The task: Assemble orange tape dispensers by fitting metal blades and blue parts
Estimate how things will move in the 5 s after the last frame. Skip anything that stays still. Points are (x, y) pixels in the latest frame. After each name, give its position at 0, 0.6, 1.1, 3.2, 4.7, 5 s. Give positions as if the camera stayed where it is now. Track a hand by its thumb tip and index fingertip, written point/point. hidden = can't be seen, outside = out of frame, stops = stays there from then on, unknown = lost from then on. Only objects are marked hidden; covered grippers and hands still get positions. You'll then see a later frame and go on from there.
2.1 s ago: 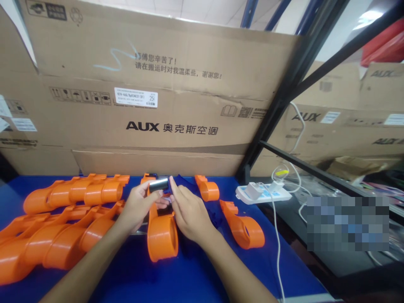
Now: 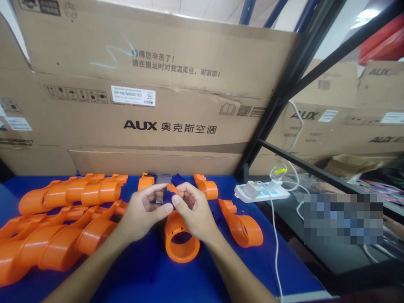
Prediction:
orange tape dispenser body: (181, 230) (147, 200) (144, 197) (149, 212) (170, 200) (166, 194)
small blue side cap: (169, 196) (132, 170) (130, 168) (137, 176) (157, 193) (155, 197)
translucent blue curved cover: hidden (170, 229) (163, 244) (190, 189) (180, 191) (180, 195)
left hand: (171, 203)/(169, 184) (131, 167)/(145, 174) (129, 166)/(143, 173) (137, 169)/(148, 172) (158, 193)/(155, 172) (156, 197)/(155, 172)
right hand: (172, 194)/(175, 197) (162, 232)/(161, 226) (154, 256)/(144, 253) (196, 172)/(195, 164) (172, 201)/(174, 174) (170, 206)/(172, 181)

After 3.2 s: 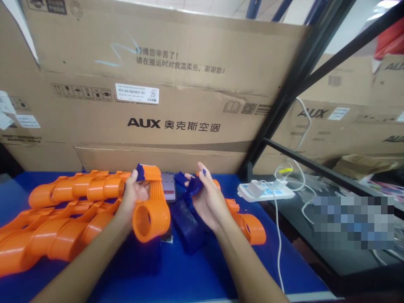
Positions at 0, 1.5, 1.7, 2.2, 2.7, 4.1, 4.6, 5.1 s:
orange tape dispenser body: (152, 208) (174, 197) (172, 191) (163, 187) (156, 187) (156, 185) (111, 180) (130, 187)
small blue side cap: (140, 173) (160, 190) (158, 194) hidden hidden (165, 154) hidden hidden
translucent blue curved cover: (193, 187) (183, 188) (183, 192) (177, 197) (175, 198) (177, 183) (132, 177) hidden
left hand: (140, 166)/(151, 169) (161, 189)/(158, 170) (159, 194)/(158, 169) (169, 191)/(160, 177) (166, 189)/(159, 179) (153, 176)/(155, 165) (123, 164)/(119, 165) (139, 175)/(131, 177)
right hand: (199, 170)/(198, 162) (174, 197)/(177, 171) (173, 203)/(175, 178) (169, 205)/(171, 178) (167, 206)/(169, 180) (199, 182)/(183, 167) (203, 176)/(183, 170) (203, 175)/(181, 173)

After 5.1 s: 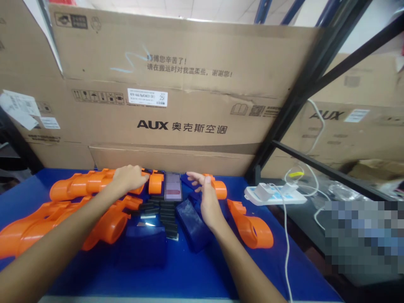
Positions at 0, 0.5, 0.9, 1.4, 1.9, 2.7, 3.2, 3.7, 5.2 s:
orange tape dispenser body: (126, 183) (126, 183) (126, 183) (125, 180) (165, 182) (152, 193) (145, 192) (148, 193) (162, 199)
thin metal blade: hidden hidden hidden hidden hidden hidden hidden (170, 235) (181, 191)
left hand: (147, 174)/(139, 176) (149, 173)/(142, 175) (138, 171)/(126, 172) (133, 172)/(126, 170) (168, 187)/(166, 177) (152, 174)/(153, 184) (148, 174)/(152, 187) (148, 173)/(151, 184) (163, 181)/(167, 183)
right hand: (209, 176)/(188, 173) (208, 176)/(185, 177) (209, 176)/(186, 177) (208, 176)/(185, 178) (193, 177)/(187, 169) (180, 193)/(179, 196) (175, 237)/(179, 235) (174, 234)/(177, 236) (191, 191)/(191, 191)

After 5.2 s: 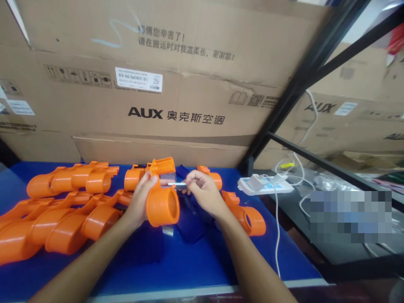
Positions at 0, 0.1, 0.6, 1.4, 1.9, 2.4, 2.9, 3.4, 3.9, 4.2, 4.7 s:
orange tape dispenser body: (162, 197) (165, 197) (163, 198) (158, 205) (162, 209) (162, 208) (164, 210) (157, 204) (150, 199) (156, 203) (166, 213)
thin metal blade: (177, 183) (176, 186) (175, 180) (184, 169) (179, 172) (174, 170) (170, 170) (162, 166) (154, 162) (161, 167) hidden
black roller: hidden hidden hidden hidden hidden hidden hidden hidden (170, 197) (180, 174) (172, 177)
left hand: (159, 174)/(162, 176) (159, 176)/(161, 178) (159, 175)/(159, 178) (160, 175)/(163, 189) (163, 178)/(165, 188) (163, 177)/(165, 190) (164, 178)/(165, 191) unknown
right hand: (188, 183)/(188, 183) (184, 184)/(185, 184) (183, 177)/(184, 181) (189, 171)/(189, 172) (186, 172)/(185, 174) (188, 173)/(183, 174) (184, 175)/(178, 175) (168, 205)/(167, 197) (170, 201)/(170, 198) (186, 180)/(184, 174) (182, 182)/(178, 175)

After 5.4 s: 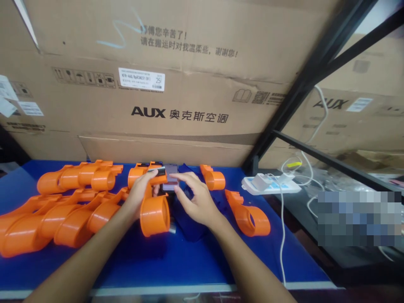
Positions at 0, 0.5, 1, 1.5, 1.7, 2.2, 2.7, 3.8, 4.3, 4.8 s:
orange tape dispenser body: (155, 207) (153, 209) (151, 210) (154, 216) (155, 217) (155, 218) (156, 217) (162, 218) (164, 218) (160, 234)
black roller: (160, 173) (160, 173) (160, 174) (166, 179) (167, 181) (168, 182) (167, 180) (162, 179) (161, 178) hidden
small blue side cap: hidden hidden hidden hidden hidden hidden (191, 175) (174, 182) (172, 180) (175, 188)
right hand: (178, 186)/(171, 177) (172, 210)/(170, 208) (196, 185)/(191, 183) (194, 193)/(193, 180) (195, 193)/(192, 184) (193, 187)/(193, 184) (190, 174)/(188, 177) (175, 188)/(171, 178) (175, 189)/(168, 175) (180, 180)/(172, 169)

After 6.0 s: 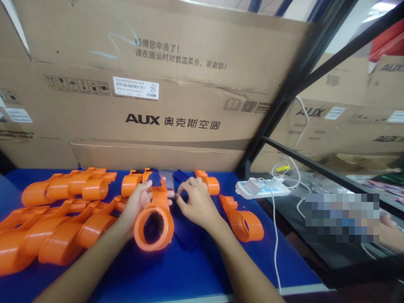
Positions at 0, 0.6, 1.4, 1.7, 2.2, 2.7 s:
orange tape dispenser body: (155, 221) (156, 224) (161, 223) (160, 220) (169, 214) (173, 209)
small blue side cap: (155, 178) (153, 182) (153, 182) (150, 180) (153, 183) (155, 186)
translucent blue curved cover: (184, 206) (180, 206) (178, 196) (170, 193) (175, 189) (176, 190)
left hand: (155, 180)/(166, 178) (154, 179)/(168, 180) (156, 180)/(169, 181) (153, 179)/(165, 176) (157, 183)/(156, 178) (157, 185)/(153, 175)
right hand: (178, 193)/(181, 195) (179, 200)/(181, 203) (181, 182)/(187, 187) (167, 196)/(165, 186) (171, 194)/(168, 181) (171, 193)/(168, 181)

